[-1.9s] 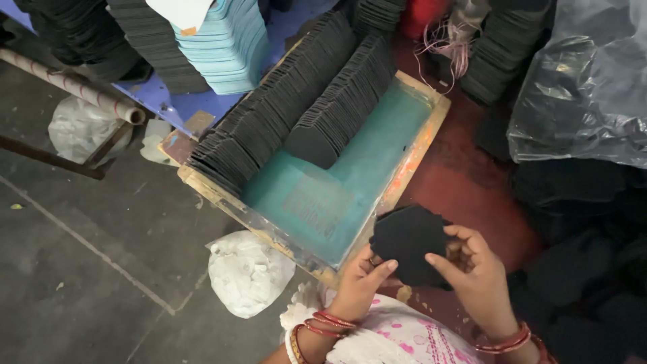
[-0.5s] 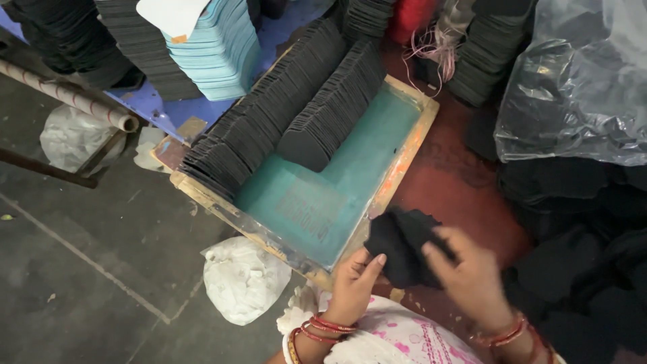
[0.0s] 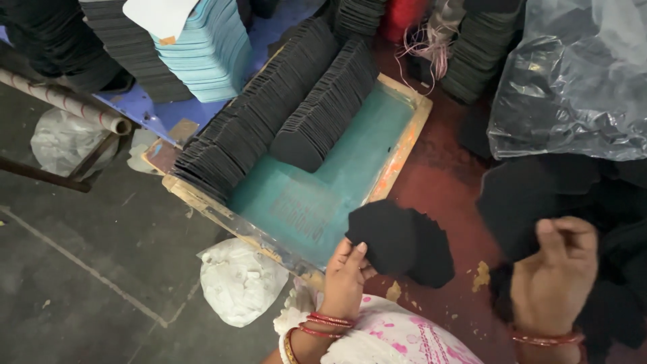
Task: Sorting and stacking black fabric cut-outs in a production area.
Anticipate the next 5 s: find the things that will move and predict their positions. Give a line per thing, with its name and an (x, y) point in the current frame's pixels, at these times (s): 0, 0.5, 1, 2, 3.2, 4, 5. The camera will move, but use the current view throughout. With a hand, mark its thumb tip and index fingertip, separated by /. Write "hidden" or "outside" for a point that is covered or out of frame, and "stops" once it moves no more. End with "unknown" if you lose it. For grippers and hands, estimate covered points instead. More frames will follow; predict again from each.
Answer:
small bunch of black fabric cut-outs: (382, 237) (403, 237) hidden hidden hidden hidden hidden
small bunch of black fabric cut-outs: hidden hidden (571, 340) (538, 332) (400, 250) (420, 248) hidden
left hand: (361, 244)/(369, 228) (377, 250)/(385, 232) (361, 247)/(362, 234) (355, 256)/(360, 250) (396, 271)/(394, 240) (397, 260)/(404, 240) (366, 254)/(357, 226)
right hand: (539, 225)/(554, 225) (427, 250)/(437, 230) (443, 266)/(453, 249) (535, 330)/(576, 305) (411, 277)/(410, 250) (450, 253)/(457, 249) (438, 255)/(447, 243)

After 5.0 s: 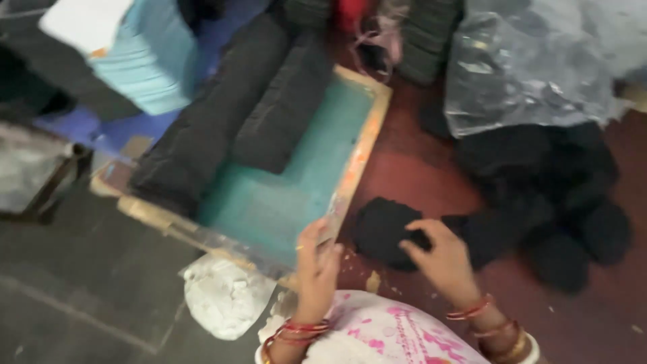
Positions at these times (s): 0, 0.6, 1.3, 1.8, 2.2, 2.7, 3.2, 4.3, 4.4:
few black fabric cut-outs: (497, 229) (482, 231) (442, 245) (433, 268) (417, 239) hidden hidden hidden hidden
small stack of black fabric cut-outs: (463, 241) (463, 241) (463, 241) (463, 241) (463, 241) (460, 248) (471, 233) (379, 238) (367, 237)
left hand: (337, 248)/(324, 222) (356, 259)/(362, 250) (372, 270)/(380, 263) (381, 274)/(390, 288) (335, 239)/(338, 225) (321, 244)/(320, 232) (391, 258)/(409, 249) (355, 241)/(366, 216) (349, 238)/(359, 220)
right hand: (407, 240)/(415, 226) (503, 224)/(509, 207) (474, 246)/(491, 228) (484, 286)/(494, 281) (449, 257)/(459, 253) (471, 250)/(489, 225) (506, 262)/(498, 235) (408, 283)/(408, 265) (414, 284)/(410, 271)

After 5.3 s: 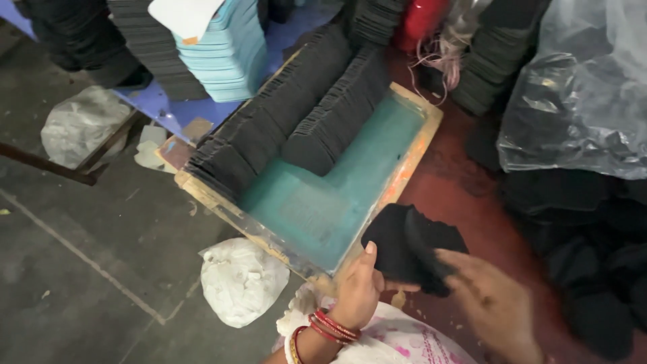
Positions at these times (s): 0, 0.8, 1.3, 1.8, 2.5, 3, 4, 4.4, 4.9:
thick stack of black fabric cut-outs: (435, 243) (435, 243) (493, 253) (549, 250) (569, 297) (559, 319) (480, 299) (380, 217) (289, 156)
small stack of black fabric cut-outs: (409, 248) (453, 233) hidden hidden hidden hidden hidden hidden hidden
left hand: (363, 253)/(376, 277) (368, 240)/(384, 230) (416, 244)/(387, 226) (464, 244)/(442, 225) (472, 308)/(455, 226) (469, 311)/(475, 246) (447, 311)/(446, 240) (357, 240)/(322, 184) (268, 194)/(262, 169)
right hand: (449, 282)/(447, 258) (478, 233)/(482, 208) (451, 237)/(462, 219) (500, 242)/(505, 227) (482, 307)/(500, 248) (474, 314)/(505, 251) (457, 307)/(465, 248) (385, 241)/(403, 191) (298, 177)/(318, 136)

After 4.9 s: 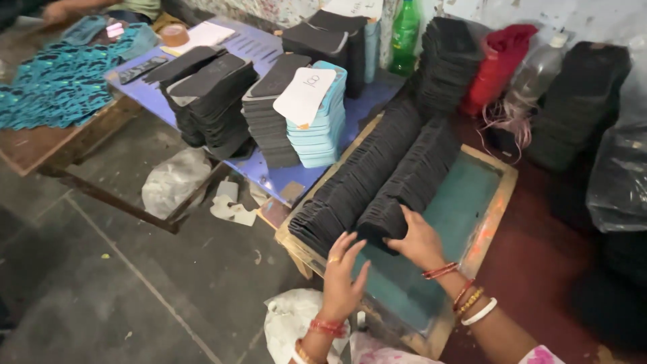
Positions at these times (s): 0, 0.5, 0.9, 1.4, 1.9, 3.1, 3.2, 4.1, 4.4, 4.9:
stack of black fabric cut-outs: (615, 310) (615, 310) (619, 315) (554, 333) (547, 333) (560, 341) (560, 338) (397, 270) (374, 241) (382, 247)
left hand: (366, 264)/(362, 240) (396, 237)/(401, 213) (433, 269)/(435, 239) (544, 360)/(516, 300) (544, 348)/(517, 298) (545, 356)/(550, 306) (552, 358)/(550, 306) (356, 281)/(341, 255) (356, 276)/(352, 249) (366, 256)/(382, 222)
right hand: (384, 244)/(402, 205) (427, 264)/(449, 233) (624, 319)/outside (589, 336)/(606, 322) (549, 349)/(555, 312) (566, 353)/(568, 320) (564, 349)/(567, 317) (409, 284)/(418, 259) (380, 256)/(392, 233) (396, 259)/(421, 241)

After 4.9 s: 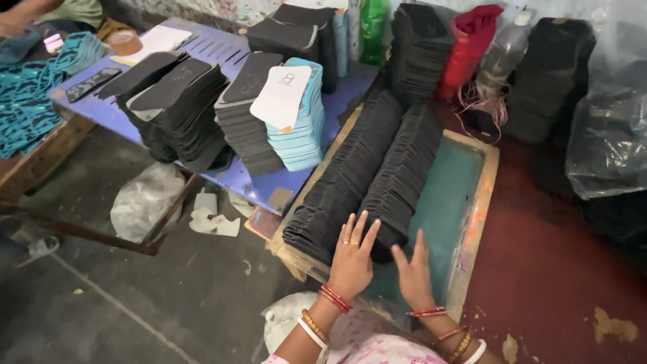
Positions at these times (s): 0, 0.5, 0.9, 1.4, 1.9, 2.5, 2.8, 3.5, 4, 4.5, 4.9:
handful of black fabric cut-outs: outside outside outside outside outside (570, 339) (585, 342) (523, 314) (515, 317) (578, 351) (557, 354)
left hand: (365, 256)/(376, 220) (372, 251)/(378, 216) (373, 256)/(381, 218) (373, 255)/(379, 217) (426, 283)/(414, 246) outside/(549, 350) outside outside/(553, 341) (513, 335)/(494, 304) outside/(558, 337) (530, 357)/(539, 330)
right hand: (392, 253)/(413, 232) (387, 245)/(404, 228) (399, 228)/(403, 211) (516, 291)/(525, 271) outside (605, 358)/(591, 313) outside/(635, 338) (526, 317)/(512, 298) (532, 294)/(533, 274) (613, 354)/(604, 330) (610, 328)/(609, 322)

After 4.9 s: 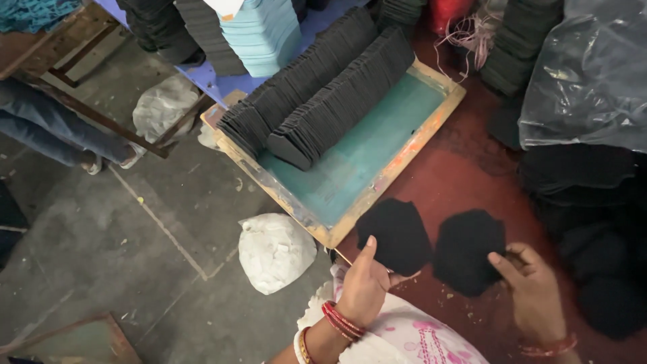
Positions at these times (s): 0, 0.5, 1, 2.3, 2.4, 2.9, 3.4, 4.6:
handful of black fabric cut-outs: (394, 237) (431, 250) (432, 260) (470, 273) stops
thin bunch of black fabric cut-outs: hidden hidden hidden (624, 306) (624, 306) (575, 294) (473, 263) (470, 261)
left hand: (375, 238)/(403, 227) (417, 258)/(426, 246) (418, 262)/(424, 260) (399, 263)/(397, 240) (399, 260)/(396, 238) (418, 276)/(425, 262) (441, 282)/(455, 268) (432, 271)/(449, 270)
right hand: (495, 256)/(500, 254) (430, 282)/(442, 244) (434, 282)/(452, 250) (479, 274)/(500, 255) (536, 270)/(552, 255) (592, 302)/(608, 296) (472, 293)/(496, 262) (497, 278)/(502, 267)

